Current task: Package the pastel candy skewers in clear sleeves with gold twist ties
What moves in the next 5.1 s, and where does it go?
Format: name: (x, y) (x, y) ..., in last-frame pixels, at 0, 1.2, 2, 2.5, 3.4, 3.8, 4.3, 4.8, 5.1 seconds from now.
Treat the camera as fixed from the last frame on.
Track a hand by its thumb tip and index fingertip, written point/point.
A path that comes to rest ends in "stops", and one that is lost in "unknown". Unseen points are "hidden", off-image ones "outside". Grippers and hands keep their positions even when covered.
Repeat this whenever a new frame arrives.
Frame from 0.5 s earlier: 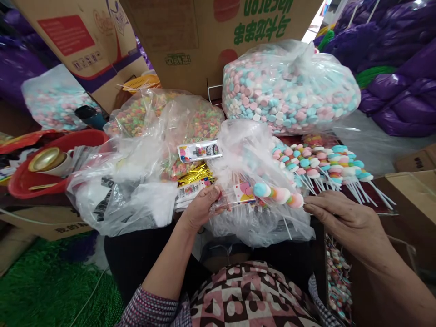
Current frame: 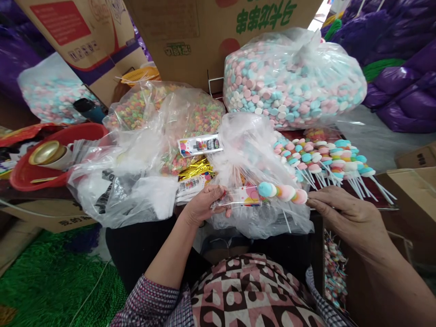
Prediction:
pastel candy skewer: (283, 193) (284, 201) (283, 154) (270, 160) (249, 171) (243, 175) (272, 194) (273, 196) (273, 200)
clear printed candy sleeve: (242, 195) (242, 199) (248, 191) (250, 192) (250, 197) (244, 195) (226, 191) (231, 193) (235, 199)
left hand: (223, 187)/(225, 202) (228, 191)/(234, 198) (235, 191)/(243, 192) (237, 191)/(244, 192) (238, 194)/(240, 190) (230, 189)/(235, 190) (213, 183)/(218, 192) (218, 187)/(225, 194) (222, 189)/(229, 194)
right hand: (310, 200)/(304, 201) (306, 206)/(306, 210) (282, 183)/(279, 187) (278, 184)/(273, 187) (265, 189)/(259, 195) (264, 191)/(257, 196) (293, 204)/(286, 208) (296, 204)/(291, 205) (297, 206)/(294, 205)

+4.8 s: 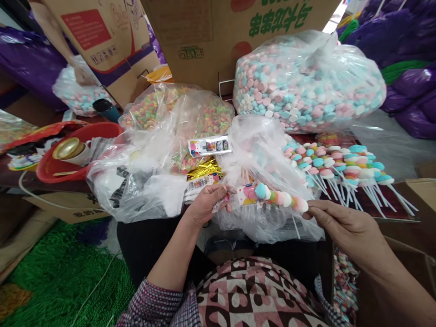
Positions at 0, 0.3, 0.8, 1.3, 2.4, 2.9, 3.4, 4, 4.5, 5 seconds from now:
pastel candy skewer: (283, 199) (283, 204) (282, 203) (278, 208) (242, 185) (224, 187) (213, 185) (217, 185) (220, 186) (219, 182)
clear printed candy sleeve: (240, 194) (243, 200) (246, 200) (249, 204) (219, 169) (199, 172) (193, 158) (183, 163) (190, 165) (197, 157)
left hand: (228, 187)/(234, 194) (232, 189)/(237, 195) (232, 192)/(239, 196) (237, 197)/(241, 198) (220, 176)/(238, 164) (199, 174)/(216, 150) (203, 160)/(214, 174) (191, 157)/(197, 148) (192, 159)/(210, 163) (218, 168)/(229, 174)
right hand: (308, 209)/(301, 210) (308, 210)/(305, 209) (306, 211)/(304, 212) (301, 214)/(298, 216) (260, 207)/(257, 202) (241, 205)/(239, 209) (229, 205)/(227, 205) (240, 203)/(238, 198) (239, 205)/(237, 217) unknown

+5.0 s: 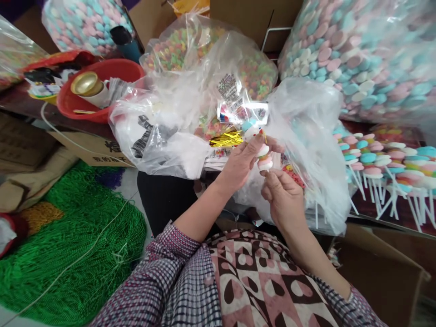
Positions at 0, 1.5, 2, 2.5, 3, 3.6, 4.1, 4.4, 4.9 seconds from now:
pastel candy skewer: (260, 150) (253, 160) (262, 156) (257, 161) (255, 159) (256, 160) (258, 161) (258, 159) (266, 156)
clear printed candy sleeve: (242, 114) (233, 135) (245, 128) (234, 136) (242, 134) (236, 141) (239, 133) (240, 131) (249, 124)
left hand: (267, 132)/(274, 143) (252, 129)/(251, 131) (278, 147)/(276, 144) (246, 125)/(255, 134) (269, 146)/(271, 154) (232, 127)/(236, 131) (242, 127)/(246, 127) (248, 130)/(254, 131) (257, 136)/(260, 131)

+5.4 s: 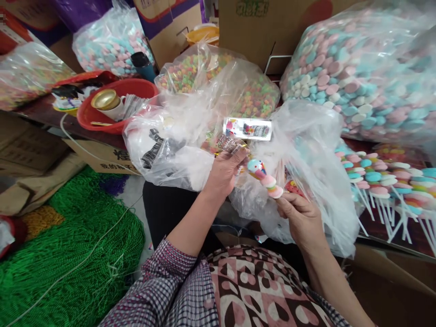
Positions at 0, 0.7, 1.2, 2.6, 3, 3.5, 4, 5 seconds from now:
pastel candy skewer: (266, 180) (260, 182) (259, 176) (258, 171) (255, 171) (254, 170) (251, 163) (250, 167)
clear printed candy sleeve: (241, 156) (240, 161) (241, 153) (243, 150) (242, 148) (243, 149) (244, 141) (241, 150)
left hand: (248, 145)/(241, 148) (250, 149)/(245, 158) (245, 144)/(247, 149) (255, 152)/(254, 154) (263, 157)/(259, 159) (259, 153)/(259, 161) (263, 158)/(264, 156) (256, 141)/(251, 150)
right hand: (278, 198)/(274, 198) (273, 196)/(268, 202) (270, 195)/(268, 197) (266, 186)/(267, 188) (264, 186)/(265, 184) (263, 188)/(263, 186) (261, 192)/(254, 192) (267, 193)/(264, 192)

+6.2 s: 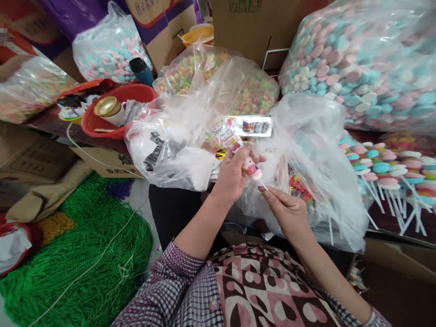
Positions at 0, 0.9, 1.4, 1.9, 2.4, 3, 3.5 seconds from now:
pastel candy skewer: (248, 164) (239, 161) (249, 162) (254, 143) (256, 153) (249, 146) (293, 163)
clear printed candy sleeve: (236, 148) (233, 154) (249, 161) (253, 143) (256, 153) (249, 148) (290, 165)
left hand: (253, 141)/(255, 146) (247, 141)/(248, 147) (263, 156)/(265, 160) (275, 174)/(265, 185) (271, 157)/(271, 161) (266, 161)/(267, 178) (283, 186)/(272, 194)
right hand: (262, 192)/(258, 188) (261, 194)/(255, 189) (261, 190)/(254, 195) (274, 183)/(267, 188) (269, 187)/(262, 192) (265, 190)/(265, 203) (275, 168)/(274, 163)

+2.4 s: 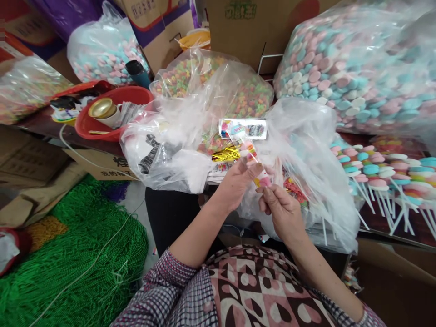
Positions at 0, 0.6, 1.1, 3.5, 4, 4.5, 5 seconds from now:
pastel candy skewer: (251, 156) (243, 149) (285, 166) (233, 148) (254, 155) (241, 147) (241, 148)
clear printed candy sleeve: (251, 156) (243, 151) (283, 168) (233, 149) (253, 156) (241, 148) (241, 149)
left hand: (264, 160)/(265, 164) (260, 164)/(261, 181) (277, 189)/(267, 197) (229, 165)/(230, 174) (240, 173)/(239, 186) unknown
right hand: (264, 189)/(257, 194) (259, 193)/(260, 205) (269, 171)/(268, 166) (236, 170)/(235, 171) (241, 175)/(239, 171) (237, 168)/(236, 173) (238, 170)/(239, 172)

